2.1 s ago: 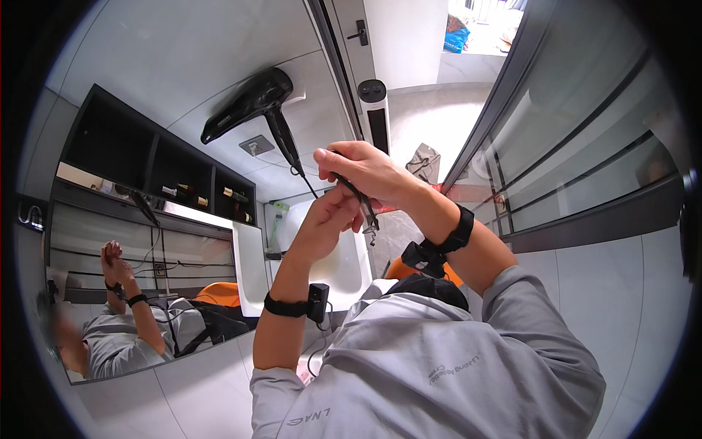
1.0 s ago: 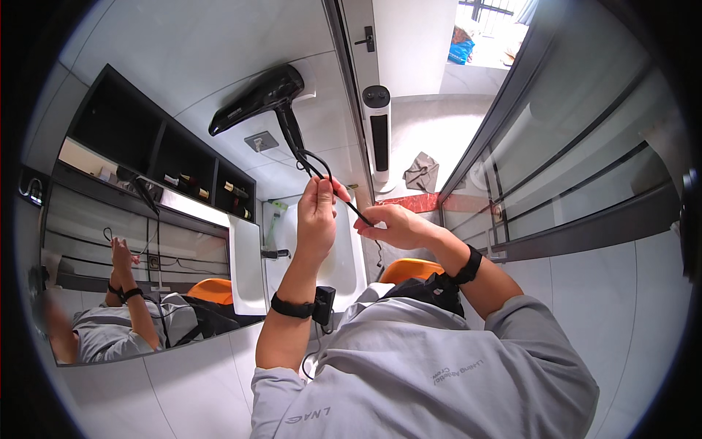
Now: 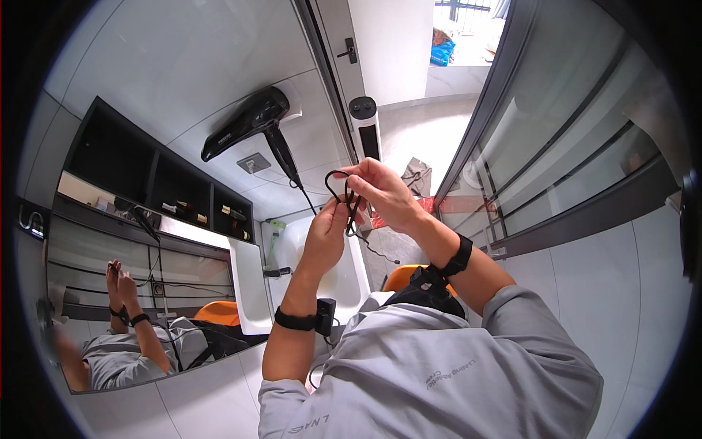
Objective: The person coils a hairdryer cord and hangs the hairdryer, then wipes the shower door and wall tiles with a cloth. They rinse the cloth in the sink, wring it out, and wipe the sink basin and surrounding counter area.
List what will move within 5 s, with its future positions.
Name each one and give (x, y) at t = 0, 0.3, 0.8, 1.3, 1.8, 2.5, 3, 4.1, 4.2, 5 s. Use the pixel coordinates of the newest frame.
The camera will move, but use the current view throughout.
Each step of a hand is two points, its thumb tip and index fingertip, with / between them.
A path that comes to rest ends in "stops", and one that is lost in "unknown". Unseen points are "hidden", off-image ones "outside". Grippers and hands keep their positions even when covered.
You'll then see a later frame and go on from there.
black hairdryer cord: (349, 202) (344, 199) (312, 191) (321, 199) (346, 203) (313, 190) (306, 190) (341, 180) (344, 179) (367, 174)
left hand: (344, 202)/(359, 203) (350, 208)/(358, 210) (313, 188)/(326, 194) (322, 200)/(330, 211) (367, 216)/(362, 215) (326, 179)/(337, 196) (327, 184)/(316, 197) (354, 199)/(356, 195) (354, 199)/(356, 195) (342, 208)/(343, 195)
right hand: (350, 177)/(349, 179) (338, 178)/(344, 174) (356, 243)/(352, 238) (379, 212)/(380, 209) (349, 184)/(347, 180) (357, 246)/(349, 239) (392, 235)/(395, 231) (333, 196)/(326, 186) (336, 186)/(324, 177) (362, 158)/(343, 169)

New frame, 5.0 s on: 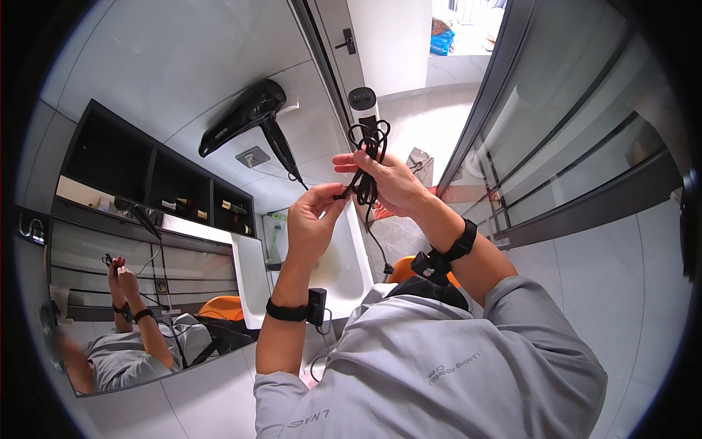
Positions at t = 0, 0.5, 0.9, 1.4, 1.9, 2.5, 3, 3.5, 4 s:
black hairdryer cord: (366, 165) (363, 181) (359, 182) (351, 176) (341, 175) (324, 182) (321, 201) (323, 219) (323, 217)
left hand: (342, 200)/(342, 187) (345, 209)/(351, 203) (340, 209)/(343, 198) (349, 202)/(347, 192) (334, 194)/(327, 182) (274, 190)/(272, 184) (290, 195)/(292, 188) (282, 202)/(287, 191) (300, 206)/(310, 201)
right hand: (361, 149)/(342, 160) (349, 165)/(341, 178) (346, 170)/(339, 185) (337, 169)/(330, 189) (325, 181)/(329, 198) (314, 194)/(325, 191) (312, 217)/(328, 211) (330, 220)/(331, 213) (316, 233)/(317, 211)

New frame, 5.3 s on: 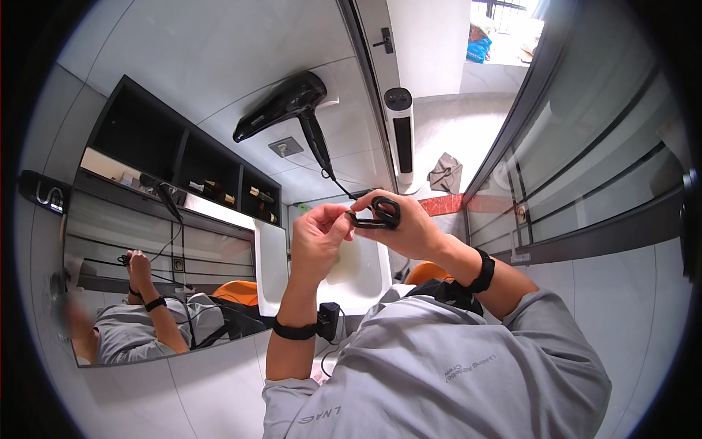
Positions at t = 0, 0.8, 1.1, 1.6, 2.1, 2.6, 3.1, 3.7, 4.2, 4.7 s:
black hairdryer cord: (376, 215) (360, 233) (361, 233) (359, 236) (357, 232) (353, 232) (364, 237) stops
left hand: (349, 213)/(354, 212) (338, 225)/(344, 228) (328, 229)/(329, 242) (332, 233)/(345, 228) (355, 237)/(359, 220) (349, 238)/(355, 227) (351, 240)/(358, 231) (350, 240)/(354, 224) (328, 242)/(346, 228) (333, 241)/(357, 233)
right hand: (356, 235)/(364, 208) (356, 248)/(368, 226) (362, 242)/(369, 225) (363, 243)/(365, 226) (365, 239)/(372, 227) (358, 238)/(369, 225) (360, 255)/(362, 229) (362, 244)/(363, 232) (362, 253)/(356, 230) (358, 251)/(350, 231)

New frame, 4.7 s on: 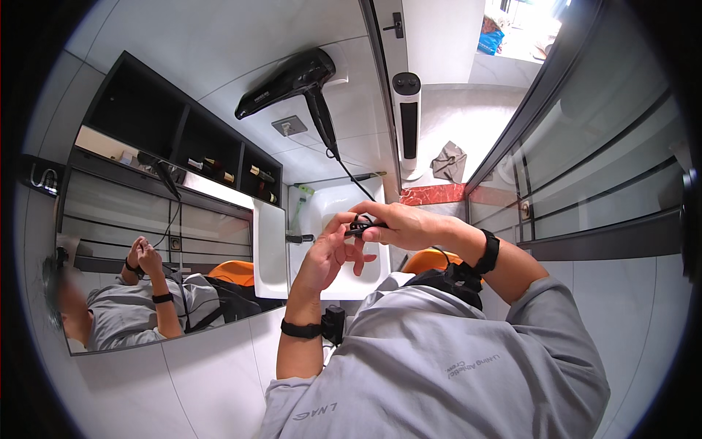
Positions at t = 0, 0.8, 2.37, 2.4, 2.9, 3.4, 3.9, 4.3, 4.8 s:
black hairdryer cord: (363, 225) (351, 204) (318, 216) (319, 216) (324, 206) (321, 212) (325, 214) (323, 219) (322, 222)
left hand: (335, 224)/(360, 217) (337, 203)/(339, 199) (312, 233)/(300, 214) (312, 233)/(300, 214) (310, 228)/(299, 207) (301, 227)/(306, 195) (313, 214)/(310, 194) (306, 217)/(307, 200) (309, 227)/(300, 205)
right hand: (360, 236)/(352, 215) (344, 211)/(348, 205) (326, 225)/(316, 189) (325, 225)/(316, 190) (325, 214)/(324, 192) (325, 219)/(321, 206) (329, 220)/(321, 180) (338, 207)/(317, 196) (326, 206)/(308, 198)

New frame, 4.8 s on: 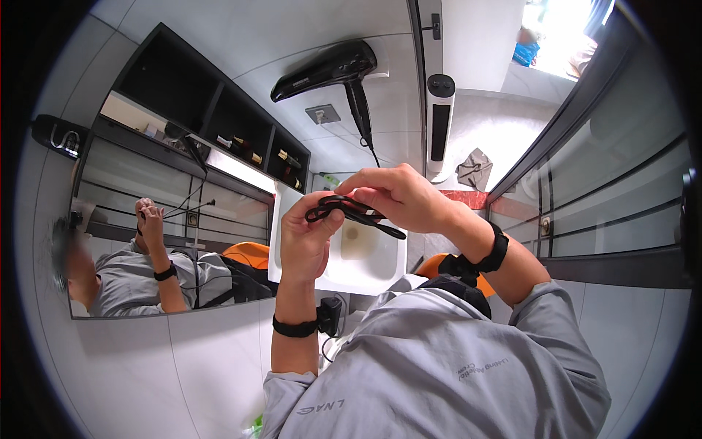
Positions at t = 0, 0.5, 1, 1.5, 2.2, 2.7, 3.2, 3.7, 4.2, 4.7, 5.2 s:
black hairdryer cord: (353, 212) (361, 217) (362, 216) (363, 219) (347, 197) (337, 200) (337, 181) (361, 163) (434, 174) (422, 114) (416, 137)
left hand: (340, 216)/(332, 192) (348, 219)/(342, 201) (340, 208)/(336, 193) (327, 205)/(334, 193) (322, 192)/(317, 165) (338, 201)/(343, 188) (339, 183)/(338, 166) (348, 162)/(355, 159) (412, 184)/(419, 186) (344, 245)/(352, 240) (320, 311)/(326, 308)
right hand: (359, 196)/(342, 186) (363, 201)/(348, 195) (363, 202)/(355, 200) (397, 216)/(394, 219) (390, 209)/(367, 183) (391, 198)/(378, 174) (393, 210)/(390, 177) (436, 181)/(442, 181) (500, 99)/(494, 99) (405, 67)/(400, 66) (393, 71)/(391, 72)

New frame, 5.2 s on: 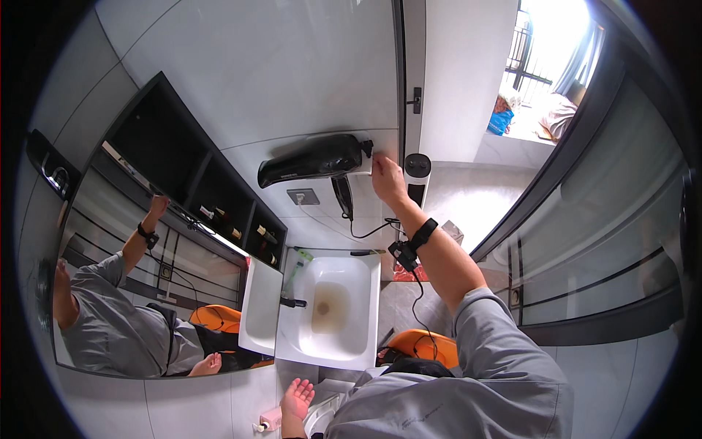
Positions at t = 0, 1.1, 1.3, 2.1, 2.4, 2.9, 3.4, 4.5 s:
light gray cleaning cloth: (676, 236) (676, 236) (676, 236) (676, 236) hidden hidden (669, 310) (609, 257)
left hand: (292, 382)/(298, 380) (294, 385)/(298, 384) (279, 388)/(282, 386) (303, 306)/(307, 305) (314, 300)/(317, 301) (321, 328)/(324, 322) (387, 311)/(388, 303) (641, 247)/(651, 230)
right hand: (373, 160)/(371, 159) (378, 172)/(378, 167) (389, 185)/(390, 176) unknown

